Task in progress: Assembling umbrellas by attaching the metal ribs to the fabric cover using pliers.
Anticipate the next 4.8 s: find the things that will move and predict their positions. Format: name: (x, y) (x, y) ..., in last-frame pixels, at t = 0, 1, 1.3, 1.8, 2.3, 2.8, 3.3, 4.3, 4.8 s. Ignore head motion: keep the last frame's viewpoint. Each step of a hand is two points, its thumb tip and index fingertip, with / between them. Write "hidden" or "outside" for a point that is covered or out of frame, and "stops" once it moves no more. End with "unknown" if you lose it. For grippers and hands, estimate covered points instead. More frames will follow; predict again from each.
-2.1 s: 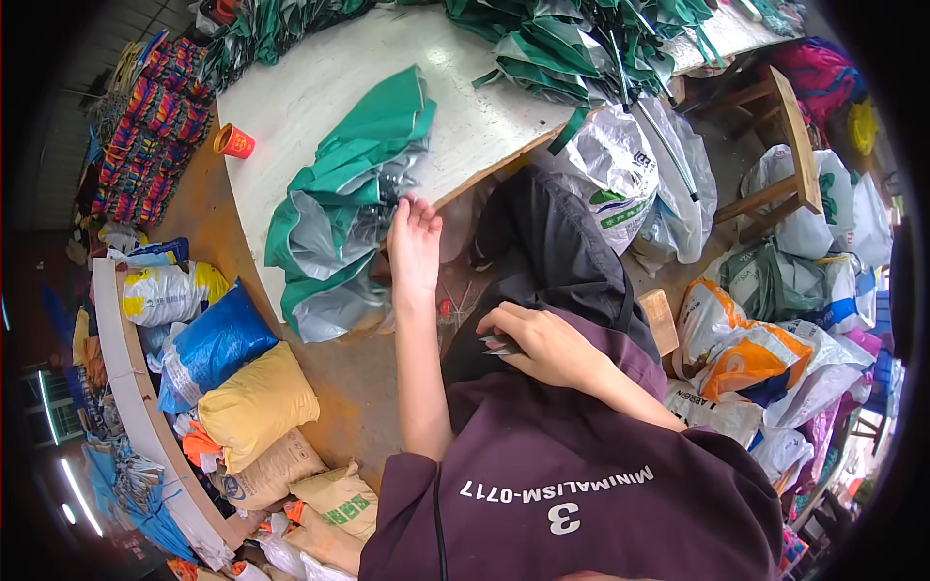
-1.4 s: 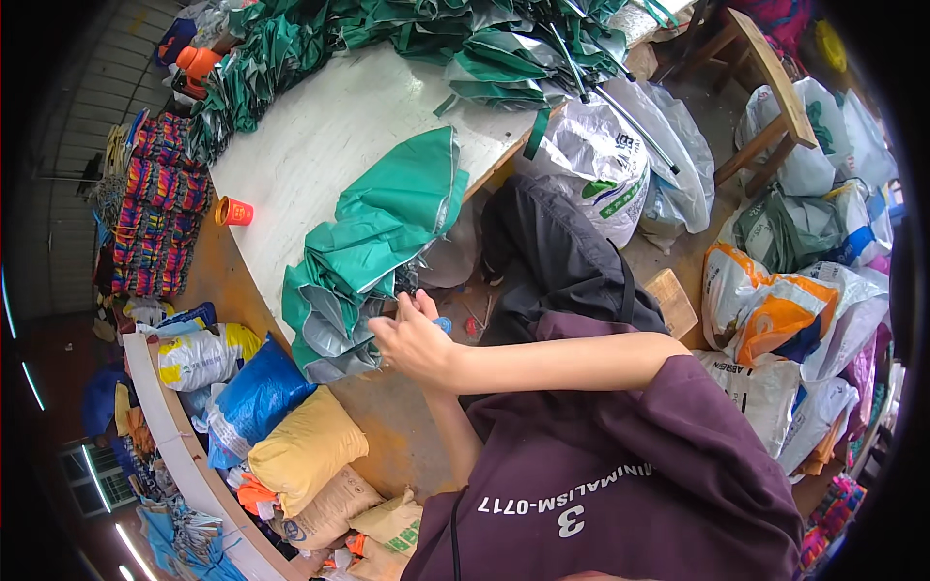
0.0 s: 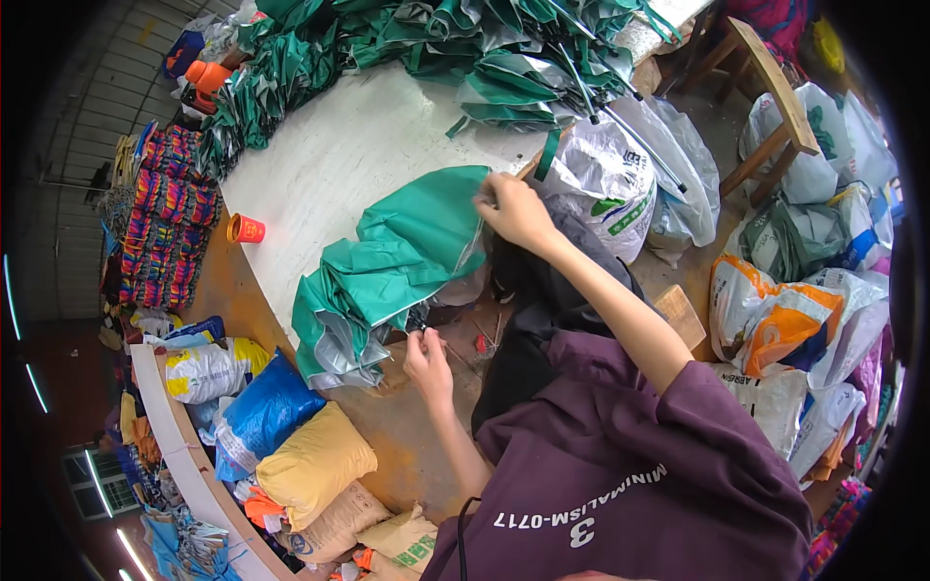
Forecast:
green and silver folding umbrella: (389, 264) (397, 267) (391, 264) (375, 238) (410, 232) (454, 253) (458, 254) (452, 247) (451, 233)
small metal thread snips: hidden hidden hidden hidden (521, 291) (568, 332) (534, 308) (494, 254) (418, 282)
left hand: (429, 330)/(434, 336) (424, 330)/(433, 334) (432, 327)/(431, 338) (486, 346)/(479, 367) (504, 353)/(492, 352) (373, 360)/(389, 350) (388, 358)/(392, 348) (398, 371)/(399, 364) (423, 365)/(416, 360)
right hand: (479, 200)/(490, 197) (520, 260)/(525, 261) (445, 328)/(451, 332) (411, 274)/(414, 290) (497, 305)/(494, 319) (551, 340)/(554, 342) (515, 322)/(508, 306) (475, 260)/(480, 256) (396, 302)/(409, 296)

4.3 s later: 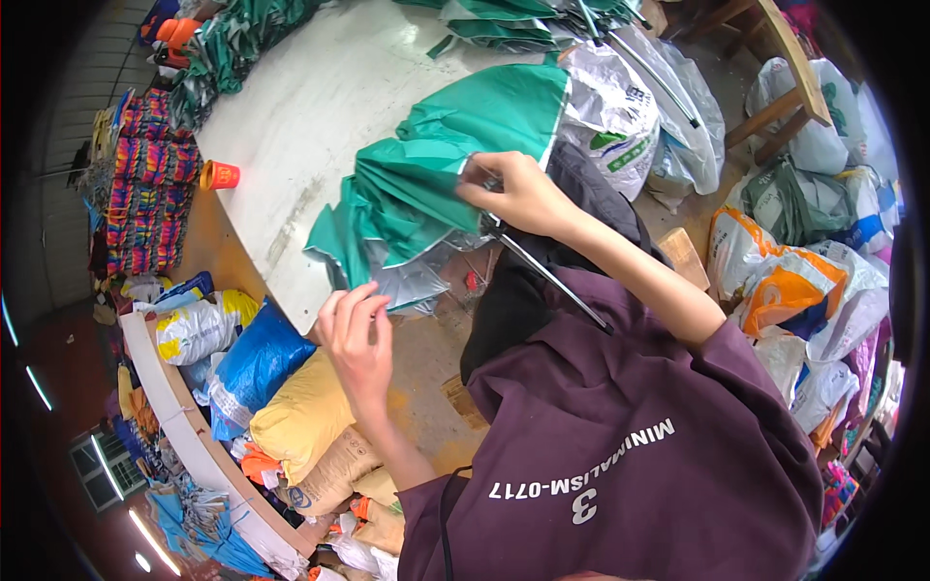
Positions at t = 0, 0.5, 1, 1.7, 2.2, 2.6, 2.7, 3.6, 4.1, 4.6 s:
green and silver folding umbrella: (436, 174) (431, 157) (427, 169) (397, 207) (388, 214) (383, 214) (382, 215) (377, 221) (379, 226) (391, 200)
small metal thread snips: (482, 180) (395, 210) (366, 248) (407, 269) (435, 283) (445, 260) (443, 264) (450, 268) (453, 270) (436, 272)
left hand: (378, 313)/(379, 305) (404, 306)/(395, 300) (374, 320)/(372, 318) (389, 308)/(381, 315) (410, 298)/(404, 300) (419, 282)/(409, 284) (416, 283)/(405, 283) (424, 285)/(409, 285) (428, 288)/(411, 290) (404, 295)/(393, 298)
right hand: (461, 187)/(467, 183) (368, 233)/(385, 228) (341, 274)/(350, 266) (444, 300)/(424, 303) (426, 293)/(423, 275) (432, 272)/(428, 259) (431, 273)/(424, 260) (428, 281)/(428, 264) (436, 281)/(434, 267) (426, 284)/(408, 254)

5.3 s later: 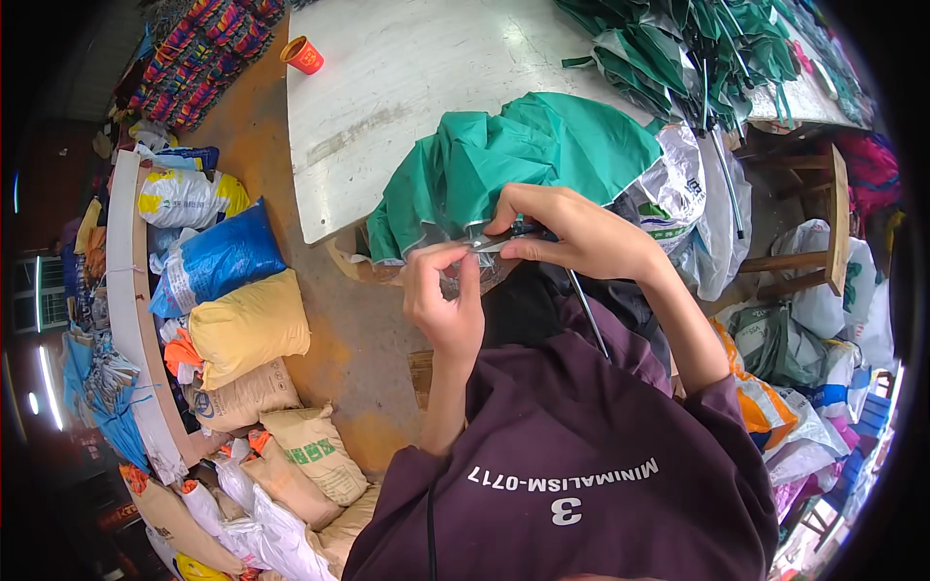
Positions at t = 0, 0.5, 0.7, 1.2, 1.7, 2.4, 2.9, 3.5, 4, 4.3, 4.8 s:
green and silver folding umbrella: (506, 163) (505, 163) (506, 163) (508, 161) (501, 155) (509, 167) (514, 164) (529, 171) (524, 171) (517, 170) (509, 171)
small metal thread snips: (509, 238) (513, 236) (512, 236) (505, 236) (482, 246) (503, 244) (502, 241) (596, 305) (598, 305) (600, 290) (581, 292)
left hand: (472, 253)/(462, 253) (474, 253)/(464, 256) (477, 252)/(467, 255) (472, 256)/(462, 261) (457, 272)/(450, 274) (459, 268)/(451, 270) (456, 264)/(450, 265) (433, 249)/(438, 242) (442, 270)/(463, 259) (429, 271)/(449, 257) (449, 267)/(448, 262)
right hand: (504, 256)/(504, 229) (508, 259)/(503, 231) (508, 257)/(504, 233) (502, 260)/(493, 238) (480, 268)/(470, 250) (500, 267)/(494, 249) (499, 259)/(495, 243) (576, 316)/(580, 289) (582, 302)/(582, 288) (586, 290)/(583, 278) (576, 297)/(577, 277)

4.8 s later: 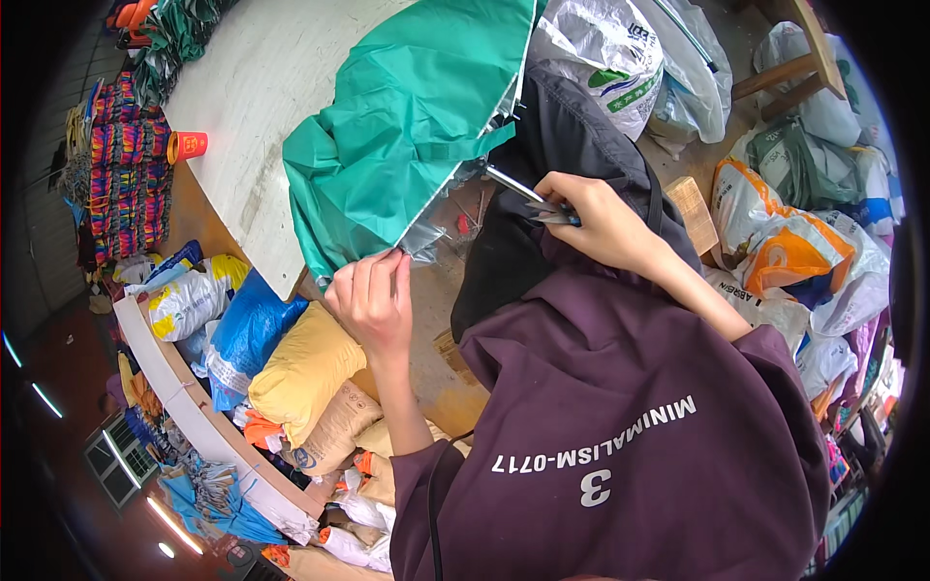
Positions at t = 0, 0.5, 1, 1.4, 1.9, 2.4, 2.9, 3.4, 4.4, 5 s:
small metal thread snips: (554, 215) (444, 254) (445, 249) (439, 252) (476, 228) (465, 240) (461, 244) (461, 249) (466, 255) (440, 251)
left hand: (404, 260)/(398, 258) (411, 259)/(404, 259) (411, 258)/(404, 259) (408, 260)/(402, 260) (396, 266)/(389, 257) (426, 260)/(417, 240) (428, 256)/(422, 253) (423, 251)/(415, 246) (419, 252)/(410, 247) (413, 254)/(406, 250)
right hand: (550, 223)/(541, 201) (448, 271)/(439, 243) (437, 265)/(442, 242) (430, 263)/(434, 249) (457, 236)/(455, 219) (459, 252)/(439, 248) (460, 258)/(438, 250) (457, 263)/(437, 252) (456, 270)/(435, 255) (453, 263)/(449, 237)

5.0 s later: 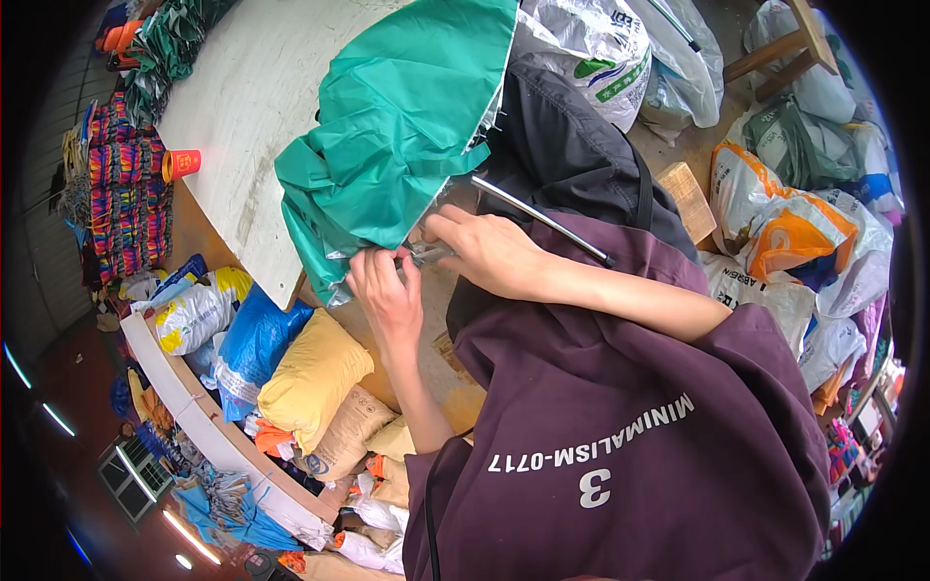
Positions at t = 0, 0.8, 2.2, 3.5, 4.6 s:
small metal thread snips: (430, 253) (437, 232) (451, 222) (426, 254) hidden
left hand: (404, 257)/(397, 254) (413, 276)/(410, 271) (420, 263)/(410, 255) (412, 257)/(404, 259) (410, 257)/(399, 256)
right hand: (444, 264)/(437, 238) (423, 243)/(414, 222) (442, 240)/(425, 237) (442, 260)/(435, 243) (435, 254)/(429, 245)

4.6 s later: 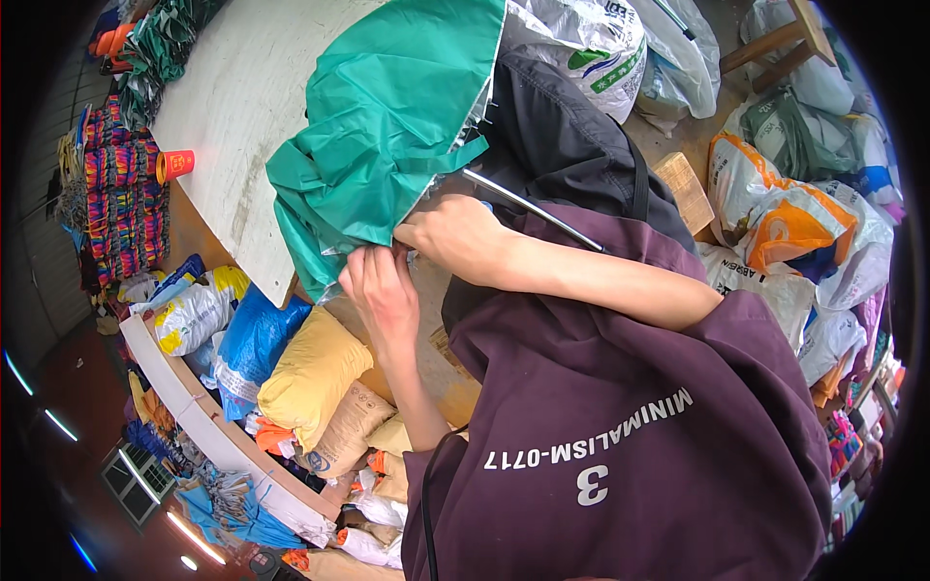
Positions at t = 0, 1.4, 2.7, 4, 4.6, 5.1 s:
left hand: (403, 252)/(392, 251) (394, 274)/(386, 253) (401, 272)/(397, 268) (399, 268)/(395, 264) (402, 269)/(398, 262) (408, 266)/(399, 257)
right hand: (428, 249)/(422, 240) (421, 267)/(400, 260) (432, 263)/(418, 271) (429, 261)/(420, 247) stops

